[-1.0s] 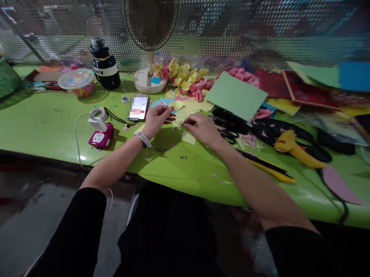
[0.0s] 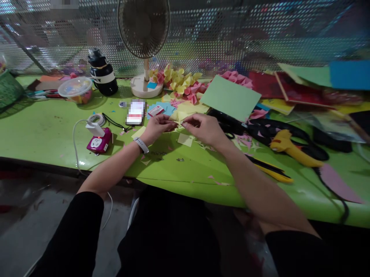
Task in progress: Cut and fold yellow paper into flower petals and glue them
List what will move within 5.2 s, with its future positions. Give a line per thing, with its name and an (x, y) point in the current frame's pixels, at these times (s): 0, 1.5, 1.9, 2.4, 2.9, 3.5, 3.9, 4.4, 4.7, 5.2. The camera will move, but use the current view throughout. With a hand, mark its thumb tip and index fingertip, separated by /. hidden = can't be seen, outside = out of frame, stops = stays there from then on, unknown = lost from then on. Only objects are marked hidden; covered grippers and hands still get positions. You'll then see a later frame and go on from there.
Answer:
left hand: (176, 125)/(173, 122) (177, 123)/(175, 122) (178, 123)/(176, 122) (179, 125)/(177, 124) (178, 125)/(177, 124) (179, 125)/(177, 125) stops
right hand: (182, 126)/(182, 125) (182, 124)/(183, 126) (185, 121)/(183, 123) (186, 120)/(184, 122) (184, 121)/(183, 123) (185, 124)/(187, 123) (187, 121)/(188, 120) (188, 121)/(186, 122) (187, 121)/(186, 123) (189, 120)/(189, 119)

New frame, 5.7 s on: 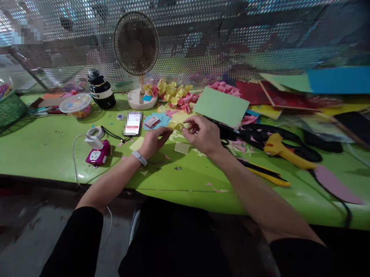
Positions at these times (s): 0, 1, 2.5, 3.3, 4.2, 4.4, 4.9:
yellow paper flower cutout: (177, 124) (181, 120) (181, 115) hidden hidden hidden hidden
pale yellow paper sheet: hidden hidden (175, 122) (174, 121) (166, 126) (170, 126) (177, 137)
left hand: (171, 134)/(172, 133) (166, 130)/(168, 124) (161, 126)/(163, 124) (163, 128)/(166, 127) (171, 128)/(170, 132) (173, 131)/(176, 133) (183, 144)/(186, 142)
right hand: (184, 129)/(184, 125) (187, 121)/(190, 120) (188, 113)/(189, 114) (185, 121)/(186, 118) (178, 139)/(173, 139) (181, 136)/(183, 136) (181, 139)/(185, 140)

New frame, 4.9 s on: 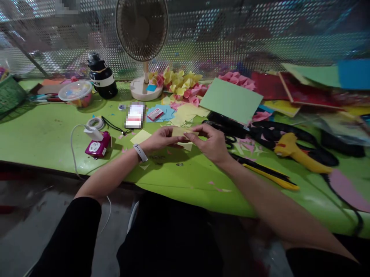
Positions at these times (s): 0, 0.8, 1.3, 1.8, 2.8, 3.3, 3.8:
pale yellow paper sheet: (181, 133) (184, 134) (184, 133) (184, 131) (188, 130) stops
left hand: (186, 139)/(189, 138) (186, 138)/(187, 136) (183, 135)/(181, 134) (184, 134)/(179, 134) (181, 134)/(178, 122) (175, 129)/(171, 119) (175, 128)/(173, 120)
right hand: (185, 134)/(189, 135) (190, 128)/(195, 128) (187, 131)/(196, 135) (183, 136)/(187, 136) (186, 137)/(187, 135) (192, 134)/(194, 134) (190, 134)/(193, 137)

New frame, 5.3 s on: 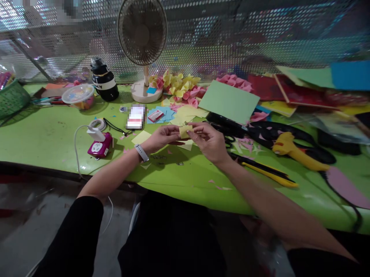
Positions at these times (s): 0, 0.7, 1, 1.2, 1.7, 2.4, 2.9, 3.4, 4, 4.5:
pale yellow paper sheet: (185, 132) (185, 134) (185, 135) (188, 135) (185, 135) (185, 131) (180, 123) (179, 123) (175, 117) (174, 123)
black-handled scissors: (229, 142) (229, 142) (229, 142) (229, 142) (229, 142) (229, 142) (220, 135) (223, 132) (196, 134) (192, 135)
left hand: (186, 137)/(185, 133) (188, 139)/(186, 138) (188, 138)/(185, 138) (188, 139)/(183, 139) (190, 141)/(182, 145) (187, 134)/(179, 139) (182, 127)/(176, 131) (180, 126)/(177, 128) (175, 119)/(173, 123) (179, 125)/(178, 128)
right hand: (188, 134)/(189, 135) (187, 133)/(190, 136) (187, 133)/(192, 136) (193, 127)/(197, 133) (186, 134)/(195, 139) (183, 135)/(186, 143) (226, 142)/(230, 139) (229, 138)/(230, 134) (190, 143)/(199, 139) (189, 146)/(196, 143)

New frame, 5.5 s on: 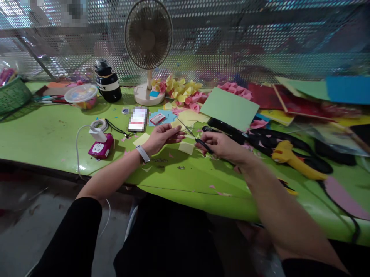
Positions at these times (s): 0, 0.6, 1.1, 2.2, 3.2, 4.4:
pale yellow paper sheet: (178, 127) (181, 129) (181, 129) (180, 132) (175, 136) (176, 142)
small folded yellow paper square: (186, 148) (186, 148) (186, 148) (186, 148) (186, 148) (193, 143)
black-handled scissors: (196, 138) (196, 139) (196, 139) (196, 140) (207, 137) (194, 129)
right hand: (191, 147)/(201, 147) (190, 147)/(200, 146) (191, 147)/(202, 147) (191, 148)/(201, 148) (210, 142)/(215, 140) (194, 140)/(194, 124)

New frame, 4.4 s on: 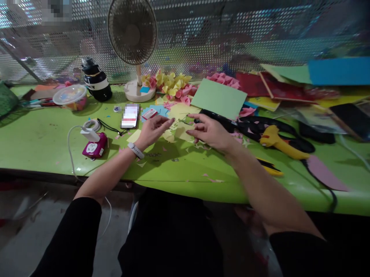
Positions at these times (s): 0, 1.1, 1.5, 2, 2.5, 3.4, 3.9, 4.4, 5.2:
small folded yellow paper square: (184, 135) (179, 131) (179, 131) (180, 130) (179, 130) (180, 130) (178, 132) (180, 133) (181, 135)
left hand: (174, 122)/(171, 125) (181, 135)/(179, 134) (181, 134)/(179, 133) (181, 134)/(179, 133) (180, 133)/(178, 132) (180, 131)/(178, 133) (182, 135)/(179, 139) (181, 137)/(176, 140) (175, 133)/(173, 135)
right hand: (185, 132)/(185, 117) (184, 129)/(185, 132) (184, 130)/(185, 132) (183, 127)/(189, 128) (179, 132)/(187, 133) (180, 130)/(186, 133) (178, 132)/(185, 136) (182, 136)/(185, 139) (186, 130)/(190, 133)

